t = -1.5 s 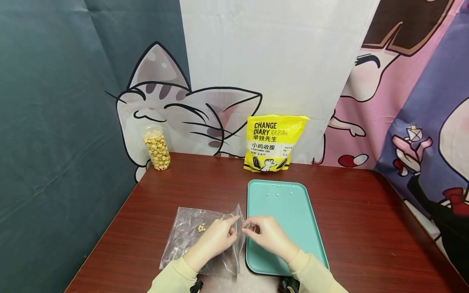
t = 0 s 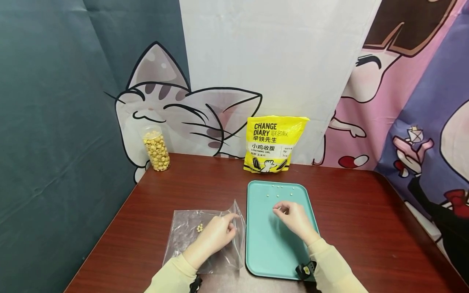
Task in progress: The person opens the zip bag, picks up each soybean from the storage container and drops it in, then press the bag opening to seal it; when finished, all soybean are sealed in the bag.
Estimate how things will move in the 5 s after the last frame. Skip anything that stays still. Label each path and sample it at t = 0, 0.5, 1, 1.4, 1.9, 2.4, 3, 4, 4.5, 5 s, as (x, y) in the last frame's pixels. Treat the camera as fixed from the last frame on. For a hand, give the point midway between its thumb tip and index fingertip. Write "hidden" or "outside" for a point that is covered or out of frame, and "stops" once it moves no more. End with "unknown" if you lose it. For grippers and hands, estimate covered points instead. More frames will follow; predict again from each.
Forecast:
soybean: (278, 196) (278, 196) (278, 196) (278, 196) (277, 196) (275, 196) (265, 200) (240, 219) hidden hidden
right hand: (274, 212) (280, 205) (280, 201) (278, 198) (277, 199) (276, 199) (264, 204) (240, 223) (262, 204) (270, 200)

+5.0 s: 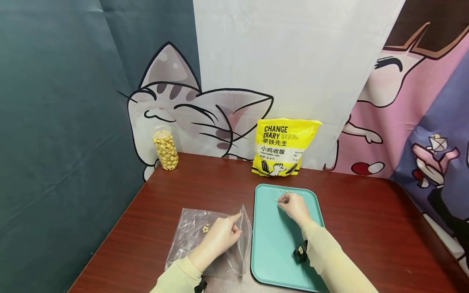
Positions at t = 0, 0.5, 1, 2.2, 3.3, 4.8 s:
soybean: (276, 200) (274, 200) (275, 205) (245, 227) hidden hidden
right hand: (278, 205) (275, 203) (276, 206) (244, 230) (287, 208) (297, 205)

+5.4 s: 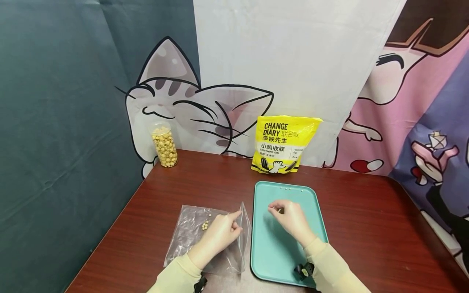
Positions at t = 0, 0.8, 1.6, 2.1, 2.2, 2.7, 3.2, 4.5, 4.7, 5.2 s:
soybean: (269, 208) (245, 228) hidden hidden hidden hidden hidden hidden hidden hidden
soybean: (302, 190) (302, 190) (302, 190) (302, 190) (302, 190) (302, 190) (302, 190) (275, 201) (268, 206) (248, 223)
right hand: (268, 211) (244, 230) (279, 212) (300, 200) (300, 199) (305, 193) (303, 192) (275, 202) (268, 207) (248, 225)

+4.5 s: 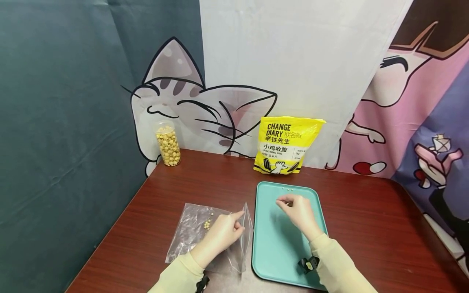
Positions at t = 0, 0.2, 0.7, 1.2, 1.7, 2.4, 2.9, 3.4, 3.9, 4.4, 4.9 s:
soybean: (277, 201) (271, 205) (251, 221) (246, 223) hidden hidden hidden hidden hidden hidden hidden
soybean: (292, 190) (292, 190) (292, 190) (292, 190) (292, 190) (292, 190) (292, 190) (292, 189) (291, 190) (285, 192) (267, 200)
right hand: (277, 202) (270, 207) (250, 224) (247, 226) (271, 212) (292, 200) (294, 195) (293, 192) (291, 191) (285, 194) (268, 202)

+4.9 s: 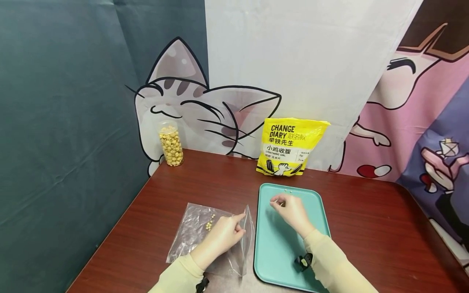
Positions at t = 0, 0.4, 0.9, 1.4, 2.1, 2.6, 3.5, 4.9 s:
soybean: (270, 202) (256, 216) (249, 227) hidden hidden hidden hidden hidden
soybean: (290, 191) (290, 191) (290, 191) (290, 191) (290, 191) (290, 191) (290, 191) (262, 219)
right hand: (270, 204) (255, 218) (247, 230) (254, 221) (280, 206) (295, 196) (291, 193) (261, 220)

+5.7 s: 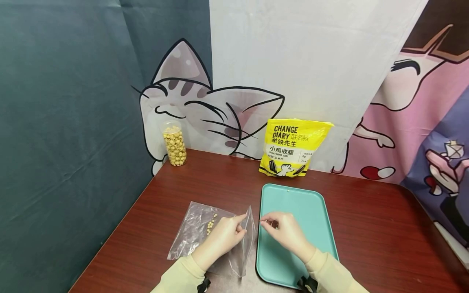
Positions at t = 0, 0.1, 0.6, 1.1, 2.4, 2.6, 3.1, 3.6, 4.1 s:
soybean: (288, 191) (288, 191) (288, 191) (288, 191) (288, 191) (288, 190) (284, 195) (267, 208) (249, 231)
right hand: (260, 224) (265, 220) (288, 202) (291, 197) (288, 194) (289, 194) (285, 196) (265, 210) (247, 234)

